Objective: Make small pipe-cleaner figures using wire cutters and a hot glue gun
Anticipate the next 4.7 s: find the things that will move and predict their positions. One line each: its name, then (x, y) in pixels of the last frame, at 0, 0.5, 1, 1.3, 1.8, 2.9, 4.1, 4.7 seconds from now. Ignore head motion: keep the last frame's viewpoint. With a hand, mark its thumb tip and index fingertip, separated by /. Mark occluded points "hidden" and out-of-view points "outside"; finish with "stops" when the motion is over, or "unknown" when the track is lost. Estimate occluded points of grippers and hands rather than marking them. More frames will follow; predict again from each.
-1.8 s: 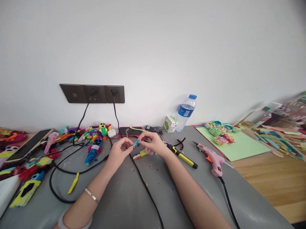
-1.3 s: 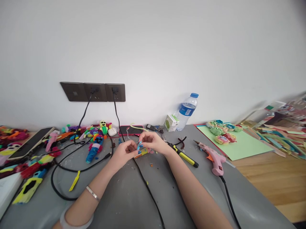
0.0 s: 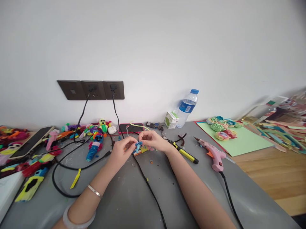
yellow and black wire cutters: (179, 149) (179, 149) (179, 149) (179, 149) (179, 149) (179, 149) (197, 179) (177, 205)
light blue pipe-cleaner piece: (138, 146) (138, 146) (139, 141) (138, 141) (138, 141) (126, 131) (153, 157) (157, 157)
left hand: (136, 143)/(138, 145) (134, 145)/(136, 148) (137, 144)/(137, 142) (135, 143)/(137, 143) (134, 143)/(136, 143) (122, 135)/(122, 134) (146, 158)/(147, 162) (149, 158)/(149, 163)
right hand: (138, 142)/(140, 143) (138, 143)/(139, 144) (140, 138)/(141, 138) (138, 141)/(138, 139) (139, 138)/(138, 137) (163, 121)/(162, 121) (194, 187)/(185, 173) (180, 222)/(172, 212)

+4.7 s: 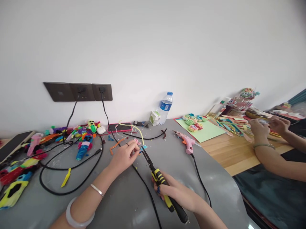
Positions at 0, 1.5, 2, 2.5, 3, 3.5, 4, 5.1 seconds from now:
yellow and black wire cutters: (159, 179) (162, 178) (163, 161) (165, 157) stops
pink hot glue gun: (187, 141) (187, 141) (187, 141) (187, 141) (188, 141) (204, 139) (157, 142) (150, 146)
pink, yellow and blue pipe-cleaner figure: (134, 142) (134, 142) (134, 142) (134, 142) (132, 144) (133, 142) (130, 129) (132, 131)
light blue pipe-cleaner piece: (143, 148) (143, 154) (140, 154) (137, 154) stops
left hand: (137, 150)/(137, 153) (140, 153)/(141, 155) (137, 153)/(140, 154) (136, 151)/(141, 153) (125, 143)/(127, 141) (125, 145)/(126, 145) (128, 138)/(126, 137) (128, 140)/(127, 138)
right hand: (162, 191)/(156, 186) (164, 192)/(156, 184) (164, 166)/(166, 157) (168, 151)/(172, 145) (185, 146)/(188, 152) (196, 144)/(200, 148) (153, 153)/(151, 158) (146, 157)/(143, 158)

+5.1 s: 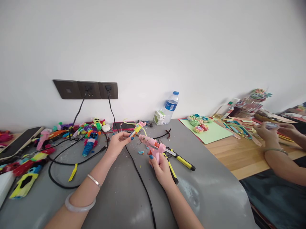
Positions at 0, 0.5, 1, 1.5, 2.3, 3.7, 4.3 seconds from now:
pink hot glue gun: (154, 146) (156, 145) (156, 145) (158, 145) (156, 147) (152, 151) (189, 141)
right hand: (150, 156)/(148, 157) (151, 155)/(149, 157) (151, 156)/(147, 154) (152, 155)/(148, 152) (151, 157)/(148, 157) (150, 158)/(147, 155) (188, 148)/(176, 151)

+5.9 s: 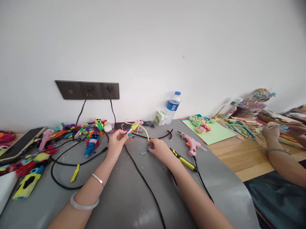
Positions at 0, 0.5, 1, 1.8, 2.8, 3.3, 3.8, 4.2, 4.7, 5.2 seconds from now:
pink, yellow and blue pipe-cleaner figure: (134, 127) (134, 126) (131, 125) (135, 130) (138, 141) (138, 141) (134, 128) (125, 122) (128, 124) (137, 129)
light blue pipe-cleaner piece: (142, 153) (142, 153) (142, 153) (142, 153) (142, 153) (142, 153) (142, 153) (142, 153) (141, 150) (145, 126)
light blue pipe-cleaner snippet: (149, 148) (149, 145) (146, 122) (148, 120) (135, 137) (135, 137) (130, 130) (123, 125) (125, 127) (132, 132)
left hand: (129, 135)/(127, 135) (130, 133)/(128, 134) (128, 132)/(125, 134) (129, 131)/(128, 130) (131, 136)/(133, 134) (132, 136)/(133, 136) (126, 132)/(126, 130) (122, 128)/(121, 127) (123, 129)/(121, 127) (126, 132)/(127, 129)
right hand: (151, 149)/(148, 147) (153, 148)/(149, 148) (146, 123)/(146, 123) (148, 120)/(148, 119) (137, 136)/(136, 138) (137, 136)/(137, 139) (143, 124)/(144, 126) (143, 152)/(143, 151) (144, 148)/(143, 149) (148, 127)/(145, 126)

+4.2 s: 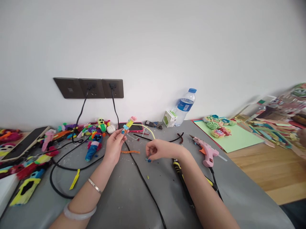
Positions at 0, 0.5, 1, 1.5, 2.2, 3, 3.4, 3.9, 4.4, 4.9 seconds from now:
pink, yellow and blue pipe-cleaner figure: (129, 124) (132, 126) (142, 133) (143, 136) (144, 141) (143, 141) (143, 143) (143, 143) (143, 141) (142, 139)
light blue pipe-cleaner piece: (149, 160) (147, 156) (152, 129) (151, 127) (144, 135) (143, 136) (141, 137) stops
light blue pipe-cleaner snippet: (126, 128) (129, 130) (137, 137) (137, 138) (140, 141) (139, 140) hidden hidden hidden (139, 140)
left hand: (125, 131)/(125, 130) (127, 133)/(125, 129) (130, 136)/(131, 133) (131, 137)/(133, 133) (133, 138)/(136, 134) stops
right hand: (149, 160)/(149, 158) (151, 155)/(149, 156) (155, 130)/(151, 128) (152, 126)/(152, 127) (146, 133)/(145, 135) (146, 134)/(144, 136) (146, 135)/(143, 137) (147, 136)/(143, 138) (145, 136)/(142, 134) (144, 136)/(142, 136)

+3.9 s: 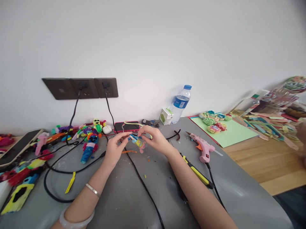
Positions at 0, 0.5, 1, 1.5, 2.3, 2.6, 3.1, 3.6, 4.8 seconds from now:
pink, yellow and blue pipe-cleaner figure: (139, 142) (139, 141) (138, 138) (138, 138) (137, 133) (136, 131) (135, 134) (135, 135) (137, 135)
light blue pipe-cleaner piece: (136, 137) (136, 136) (136, 136) (135, 137) (132, 130) (130, 128) (130, 132) (129, 134) (135, 134)
light blue pipe-cleaner snippet: hidden hidden (135, 140) (135, 140) (132, 135) (131, 134) (132, 138) (132, 140) (138, 138)
left hand: (129, 137)/(132, 133) (128, 137)/(131, 134) (129, 138)/(132, 135) (129, 138)/(132, 136) (127, 136)/(126, 133) (127, 135)/(125, 132) (132, 139)/(130, 132) (132, 140)/(130, 134) (133, 138)/(135, 141)
right hand: (142, 135)/(139, 137) (141, 135)/(138, 134) (139, 135)/(138, 136) (139, 135)/(138, 137) (143, 130)/(140, 125) (140, 133)/(139, 127) (140, 133)/(139, 130) (139, 134)/(138, 133) (145, 131)/(142, 133)

